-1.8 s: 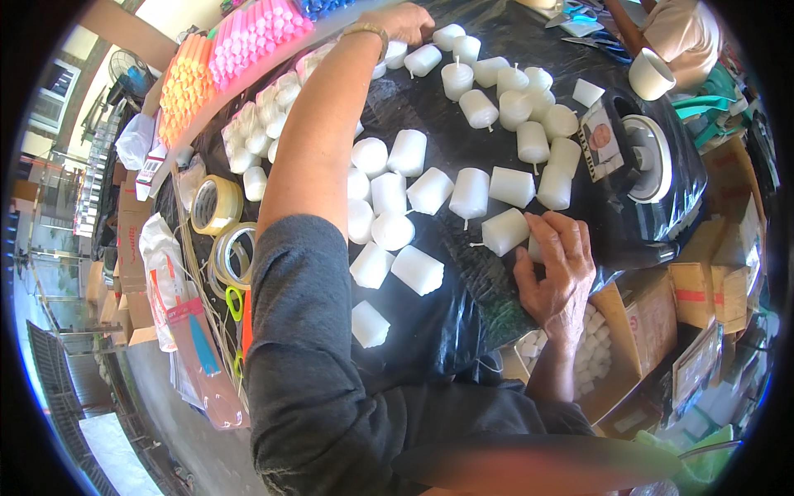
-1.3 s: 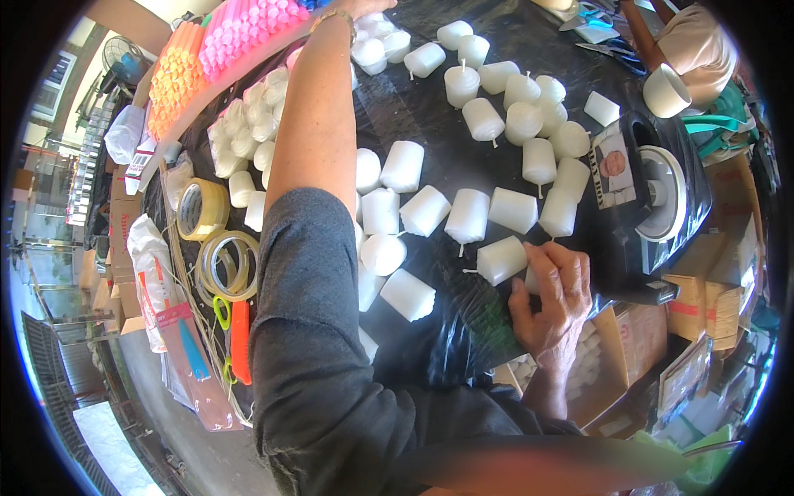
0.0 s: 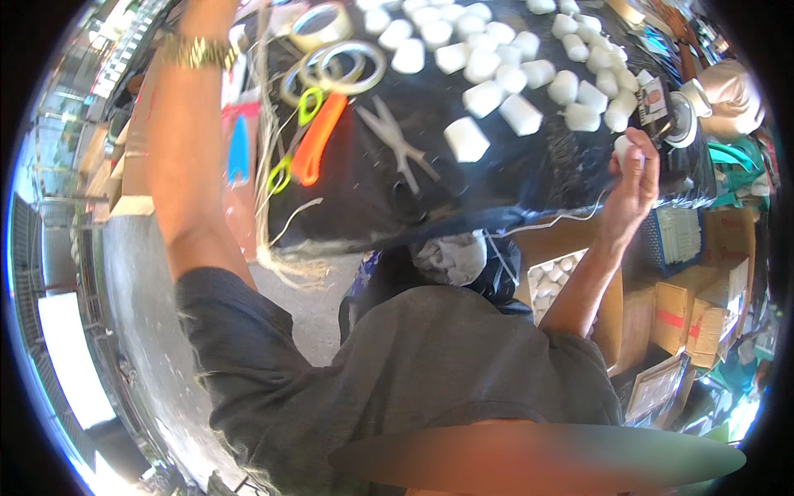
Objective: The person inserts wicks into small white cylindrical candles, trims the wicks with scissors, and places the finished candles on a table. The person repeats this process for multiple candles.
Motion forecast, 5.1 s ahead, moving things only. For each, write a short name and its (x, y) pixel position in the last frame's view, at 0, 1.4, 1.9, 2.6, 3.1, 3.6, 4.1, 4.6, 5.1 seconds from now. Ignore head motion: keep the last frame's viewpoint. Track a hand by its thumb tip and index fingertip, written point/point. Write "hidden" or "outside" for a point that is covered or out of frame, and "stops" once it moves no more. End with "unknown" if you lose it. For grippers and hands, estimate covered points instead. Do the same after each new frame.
white cylindrical candle: (623, 149) (324, 193) (319, 180) (315, 186) (354, 194) (345, 205) (350, 205) (361, 205) (380, 195)
thin metal rod: hidden (417, 229) (384, 210) (377, 217) (371, 222) hidden hidden hidden hidden
left hand: outside (293, 191)/(324, 162) (283, 177)/(318, 153) (291, 191)/(297, 151) (338, 184)/(359, 169) (313, 201)/(332, 176) (343, 208)/(346, 171) (369, 209)/(351, 169) (390, 220)/(365, 165)
right hand: (634, 142)/(626, 134) (439, 255)/(439, 216) (459, 283)/(427, 256) (456, 301)/(423, 262) (402, 287)/(391, 239) (400, 290)/(381, 249) (417, 271)/(398, 234) (422, 268)/(401, 234) (432, 269)/(409, 231)

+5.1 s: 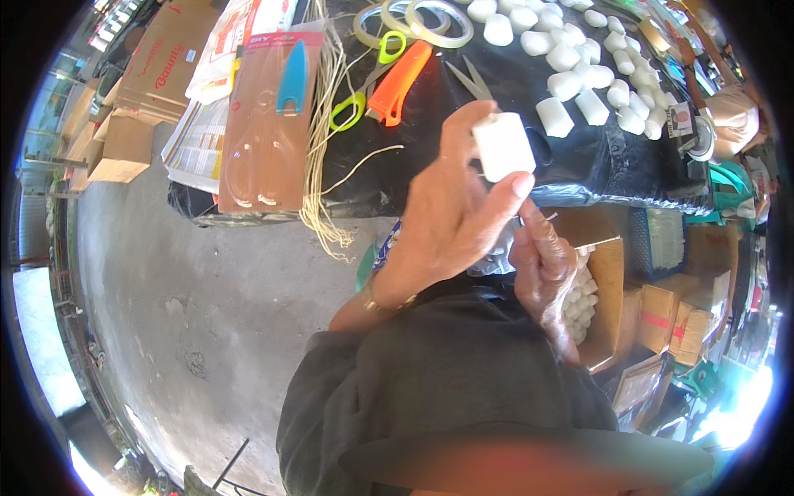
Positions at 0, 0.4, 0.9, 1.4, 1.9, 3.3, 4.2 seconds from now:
white cylindrical candle: (504, 146) (484, 159) (372, 132) (426, 182) (404, 187) (409, 182) (434, 155)
black-handled scissors: (478, 89) (478, 89) (478, 89) (478, 89) (478, 89) (478, 89) (487, 122)
white wick string: hidden hidden (454, 185) (471, 211) (456, 211) (445, 212) (461, 212)
left hand: (520, 172)/(482, 113) (516, 171)/(496, 138) (408, 118)/(388, 97) (447, 194)/(441, 154) (430, 197)/(414, 157) (442, 192)/(419, 155) (468, 165)/(443, 133)
right hand: (517, 236)/(510, 192) (504, 240)/(503, 197) (534, 245)/(525, 214) (633, 95)/(634, 86) (612, 70)/(608, 63) (629, 134)/(635, 115) (488, 124)/(485, 77)

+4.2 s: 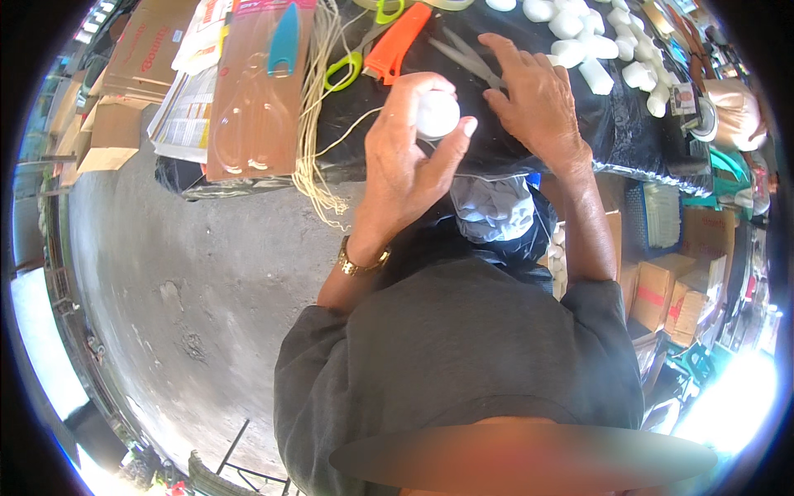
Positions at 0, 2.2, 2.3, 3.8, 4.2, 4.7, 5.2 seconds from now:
white cylindrical candle: (435, 113) (475, 111) (480, 99) (455, 122) (454, 123) (490, 138) (481, 152)
black-handled scissors: (491, 79) (628, 102) (629, 105) (494, 216) (503, 208) (519, 218) (524, 185)
white wick string: (459, 177) (484, 192) (489, 190) (467, 185) (492, 189) (517, 181) (515, 126)
left hand: (471, 124)/(445, 90) (512, 118)/(490, 95) (507, 106)/(488, 84) (453, 79)/(479, 84) (448, 80)/(476, 71) (476, 94)/(516, 103) (475, 100)/(535, 115)
right hand: (490, 87)/(486, 40) (581, 137)/(603, 139) (586, 145)/(604, 151) (491, 272)/(487, 218) (508, 275)/(512, 214) (520, 260)/(521, 211) (517, 254)/(516, 189)

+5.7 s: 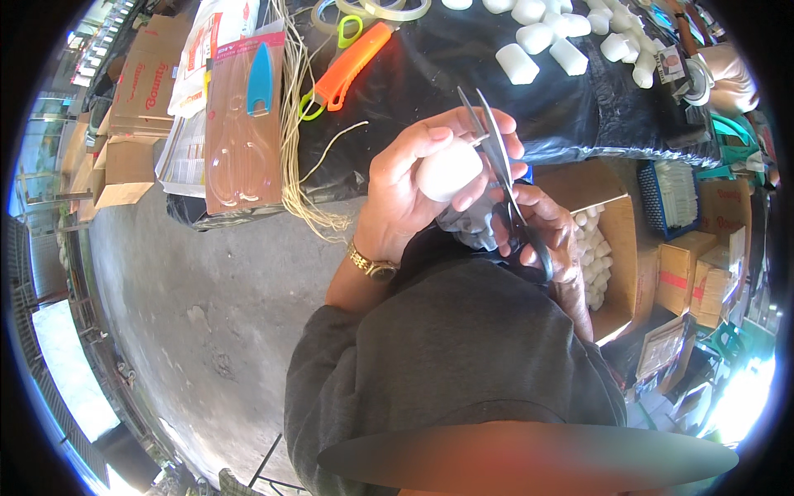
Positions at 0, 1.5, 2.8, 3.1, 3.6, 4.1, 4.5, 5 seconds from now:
white cylindrical candle: (449, 170) (460, 75) hidden hidden hidden hidden hidden hidden
black-handled scissors: (506, 188) (426, 90) stops
white wick string: (481, 139) (339, 94) (359, 120) (357, 119) (357, 115) (355, 110) (358, 107) (411, 163)
left hand: (427, 130)/(505, 120) (422, 117)/(372, 49) (401, 140)/(405, 114) (398, 142)/(404, 115) (397, 136)/(403, 114) (400, 128)/(405, 112) (406, 126)/(415, 117) (459, 189)/(475, 175)
right hand: (518, 260)/(492, 185) (477, 85)/(469, 39) outside outside outside outside outside (456, 193)/(443, 178)

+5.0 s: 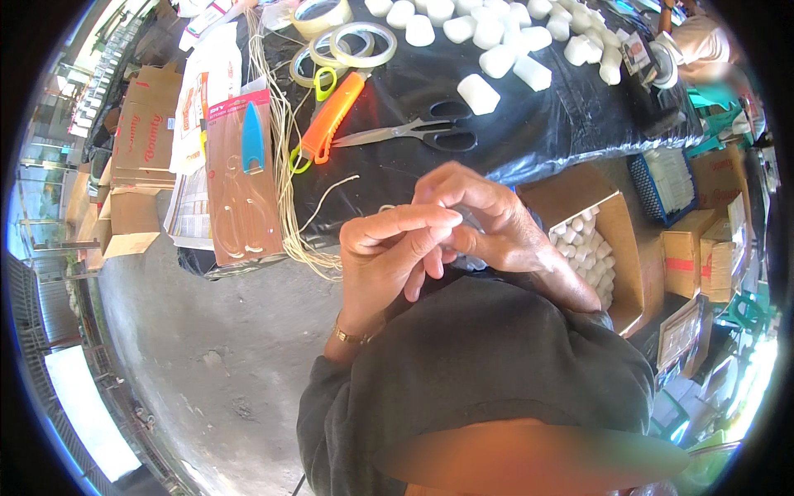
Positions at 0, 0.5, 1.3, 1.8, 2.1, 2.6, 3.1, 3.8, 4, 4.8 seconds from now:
white cylindrical candle: (478, 94) (478, 94) (473, 87) (499, 132) (486, 138) (482, 141) (462, 140) (470, 147) (459, 144) (457, 160)
white wick string: (391, 207) (489, 200) (526, 176) (547, 166) (527, 159) (517, 154) (505, 158) (517, 201) (513, 197) (471, 197)
left hand: (437, 224)/(449, 209) (479, 199)/(474, 194) (476, 94)/(452, 75) (469, 127)/(503, 102) (448, 135)/(492, 110) (450, 138)/(485, 114) (450, 148)/(453, 107) (469, 162)/(452, 114) (467, 166)/(444, 109) (440, 159)/(455, 118)
right hand: (435, 228)/(421, 216) (493, 207)/(487, 196) (529, 180)/(530, 169) (545, 163)/(555, 157) (520, 158)/(535, 148) (511, 149)/(525, 142) (503, 165)/(502, 149) (506, 165)/(506, 156) (507, 169)/(504, 158) (496, 174)/(495, 162)

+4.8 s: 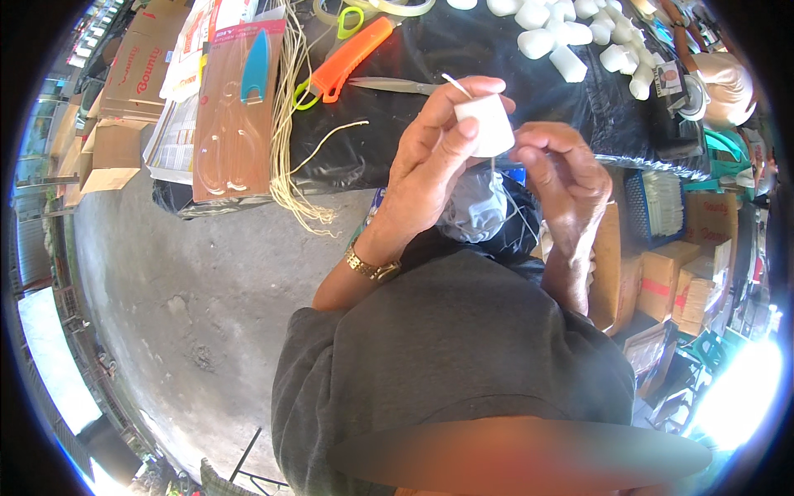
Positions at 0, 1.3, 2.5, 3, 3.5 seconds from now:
white cylindrical candle: (485, 125) (428, 133) (348, 147) (298, 153) (303, 155)
white wick string: (493, 167) (423, 186) (365, 204) (338, 203) (350, 204)
left hand: (473, 119)/(493, 83) (401, 113)/(447, 72) (308, 138)/(351, 80) (265, 150)/(292, 119) (269, 150)/(296, 124)
right hand: (519, 150)/(522, 138) (484, 115)/(472, 88) (451, 65)/(437, 53) (397, 77)/(391, 58) (354, 52)/(377, 40)

